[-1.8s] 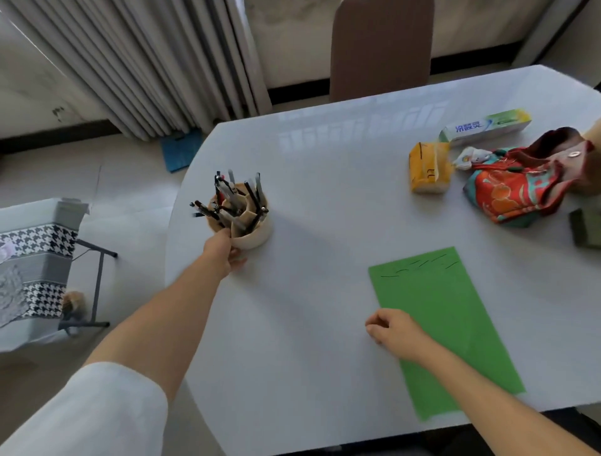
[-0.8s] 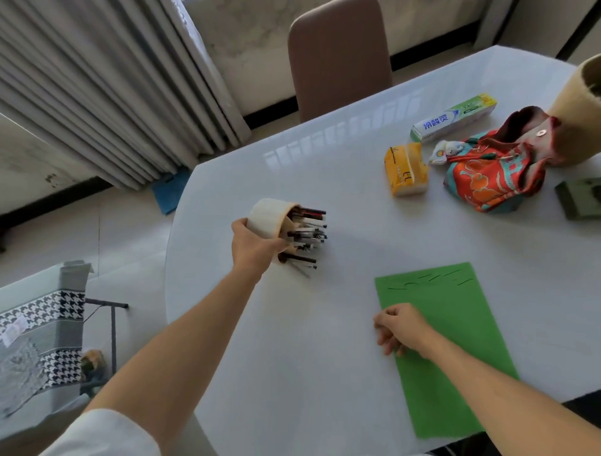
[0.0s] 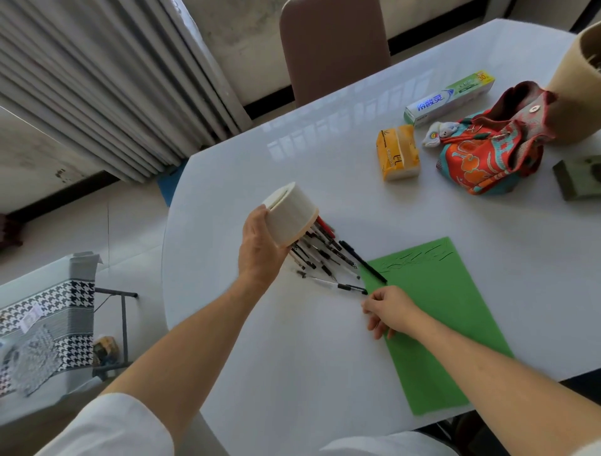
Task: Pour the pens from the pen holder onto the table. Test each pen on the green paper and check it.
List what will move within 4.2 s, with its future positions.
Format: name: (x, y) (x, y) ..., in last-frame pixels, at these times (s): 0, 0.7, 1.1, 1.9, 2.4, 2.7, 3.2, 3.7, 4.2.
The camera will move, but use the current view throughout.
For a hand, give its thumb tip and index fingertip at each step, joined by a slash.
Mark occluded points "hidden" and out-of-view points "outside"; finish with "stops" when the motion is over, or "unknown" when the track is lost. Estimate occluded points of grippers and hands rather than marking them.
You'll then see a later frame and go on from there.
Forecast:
round beige pen holder: (289, 214) (222, 207) (214, 244) (218, 248) stops
bunch of pens: (321, 252) (311, 244) stops
green sheet of paper: (435, 322) (435, 322) (435, 322) (435, 322) (435, 322) (435, 322) (435, 322) (429, 347) (426, 349)
clear pen with black cap: (336, 285) (336, 285) (336, 285) (325, 284) (353, 304) (345, 319) (440, 287) (433, 311) (399, 304)
red pen: (325, 228) (364, 256) stops
left hand: (295, 243)/(265, 208) (239, 219)/(199, 222) (206, 254)/(210, 258) (235, 319)/(239, 319) (291, 350)/(295, 348) (332, 350)/(337, 356) (326, 357)/(324, 365) (382, 359)/(378, 353) (384, 365)/(375, 358)
right hand: (366, 306)/(369, 314) (365, 305)/(369, 314) (366, 304)/(370, 314) (341, 287)/(346, 284) (352, 311)/(351, 307) (340, 325)/(339, 326) (426, 286)/(423, 289) (419, 309)/(415, 309) (386, 304)/(381, 302)

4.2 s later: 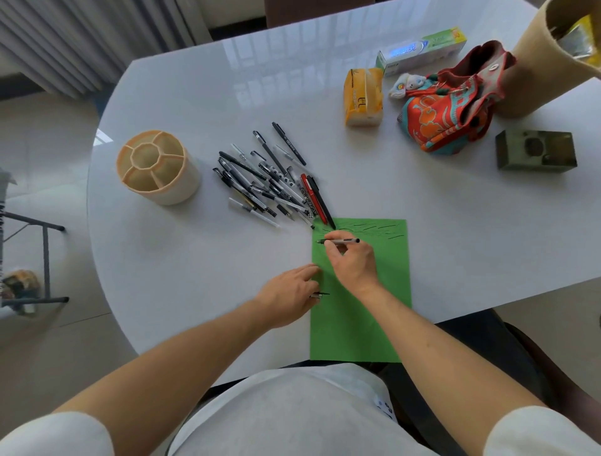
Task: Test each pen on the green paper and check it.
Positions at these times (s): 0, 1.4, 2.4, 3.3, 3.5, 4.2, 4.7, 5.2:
clear pen with black cap: (339, 242) (299, 262) (191, 271) stops
white translucent pen: (254, 212) (254, 212) (276, 255) (350, 232) (341, 236) (348, 247) (327, 249) (428, 242)
left hand: (317, 296)/(310, 292) (280, 285)/(278, 293) (253, 265)/(253, 247) (317, 276)/(313, 274) (314, 280)/(311, 277) (312, 259)/(310, 263) (306, 268)/(298, 277) (299, 295)/(314, 272)
right hand: (328, 242)/(324, 240) (292, 265)/(290, 270) (290, 251)/(290, 245) (338, 232)/(333, 230) (331, 236)/(327, 234) (334, 250)/(335, 251) (318, 252)/(318, 256) (426, 240)/(432, 241)

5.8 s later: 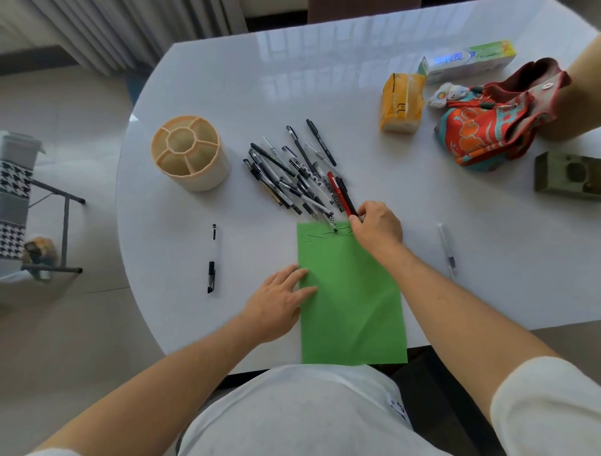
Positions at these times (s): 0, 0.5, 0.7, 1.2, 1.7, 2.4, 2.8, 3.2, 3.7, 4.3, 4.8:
solid black pen: (348, 199) (359, 216) (345, 261) (341, 254) (339, 244) (357, 257) (351, 265) (433, 252) (438, 257) stops
red pen: (339, 194) (339, 194) (339, 194) (339, 194) (339, 194) (339, 194) (339, 194) (339, 194) (344, 198) (343, 249) (351, 257)
left hand: (296, 307)/(314, 285) (303, 284)/(309, 262) (318, 266)/(320, 245) (303, 265)/(297, 272) (307, 281)/(306, 277) (314, 268)/(311, 271) (323, 273)/(316, 281) (312, 287)/(310, 269) (301, 292)/(301, 283) (309, 261)/(310, 241) (310, 268)/(306, 274)
right hand: (353, 215)/(360, 217) (370, 227)/(371, 226) (357, 259)/(358, 256) (339, 248)/(334, 258) (332, 243)/(327, 239) (346, 254)/(344, 255) (334, 261)/(334, 268) (426, 250)/(424, 242) (350, 215)/(356, 211) (372, 248)/(373, 243) (349, 247)/(342, 256)

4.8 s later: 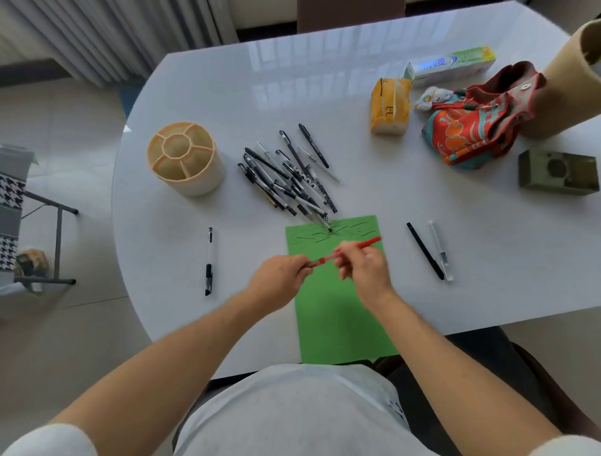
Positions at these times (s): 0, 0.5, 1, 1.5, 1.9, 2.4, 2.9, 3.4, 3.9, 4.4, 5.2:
red pen: (346, 252) (349, 232) (368, 234) (351, 251) (396, 242) (408, 243) (424, 245) stops
black patterned pen: (324, 191) (324, 191) (324, 191) (324, 191) (324, 191) (324, 191) (325, 189) (354, 256) (387, 237) (356, 238) (352, 261)
left hand: (307, 267)/(303, 273) (306, 278)/(304, 275) (308, 269)/(306, 270) (319, 266)/(316, 274) (322, 272)/(320, 257) (294, 289)/(300, 269) (289, 292)/(297, 271) (323, 264)/(325, 249) (306, 269)/(305, 271) (305, 283)/(304, 282) (316, 274)/(315, 276)
right hand: (344, 245)/(337, 254) (340, 235)/(340, 237) (355, 239)/(355, 237) (334, 255)/(333, 259) (382, 239)/(382, 239) (381, 224)/(382, 216) (339, 203)/(343, 205) (364, 256)/(365, 252) (373, 234)/(365, 243) (345, 240)/(342, 238) (338, 264)/(338, 265)

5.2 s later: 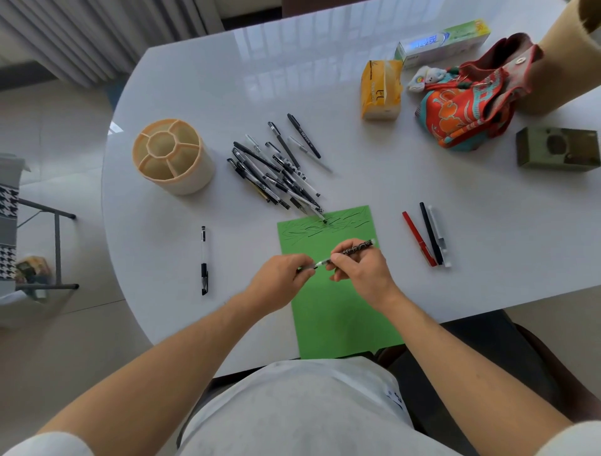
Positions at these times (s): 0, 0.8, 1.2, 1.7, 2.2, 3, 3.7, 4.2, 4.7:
black patterned pen: (346, 253) (345, 254) (399, 237) (411, 237) stops
clear pen with black grip: hidden hidden hidden hidden (314, 205) (341, 258) (355, 235) (383, 234) (351, 258)
left hand: (312, 268)/(311, 269) (318, 266)/(313, 275) (309, 268)/(310, 256) (290, 284)/(298, 267) (288, 285)/(297, 268) (316, 269)/(314, 279) (302, 273)/(301, 270) (301, 270)/(300, 268) (309, 268)/(305, 274)
right hand: (333, 256)/(334, 257) (332, 254)/(331, 258) (392, 236)/(394, 232) (359, 222)/(363, 220) (338, 218)/(340, 217) (335, 254)/(331, 260) (347, 234)/(346, 231) (374, 230)/(372, 230) (340, 260)/(340, 259)

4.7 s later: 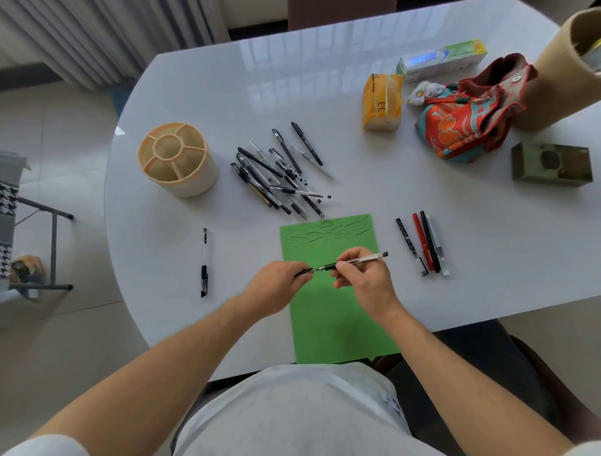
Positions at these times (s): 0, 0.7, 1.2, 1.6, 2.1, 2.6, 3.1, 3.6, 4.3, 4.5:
clear pen with black grip: (352, 261) (341, 273) (352, 267) (396, 241) (406, 224) stops
clear pen with black grip: (300, 192) (300, 192) (300, 192) (300, 192) (300, 192) (325, 195) (339, 263) (351, 265) (362, 238) (396, 232)
left hand: (309, 272)/(304, 279) (314, 279)/(313, 286) (318, 275)/(315, 287) (313, 276)/(315, 256) (288, 288)/(298, 272) (287, 267)/(292, 254) (318, 265)/(319, 268) (324, 280)/(320, 288) (331, 246)/(322, 251) (314, 247)/(307, 253)
right hand: (340, 265)/(339, 264) (331, 271)/(330, 271) (333, 266)/(331, 271) (394, 241)/(394, 236) (337, 203)/(336, 190) (348, 214)/(348, 211) (368, 279)/(371, 271) (342, 264)/(337, 271) (353, 235)/(347, 243) (389, 227)/(383, 236)

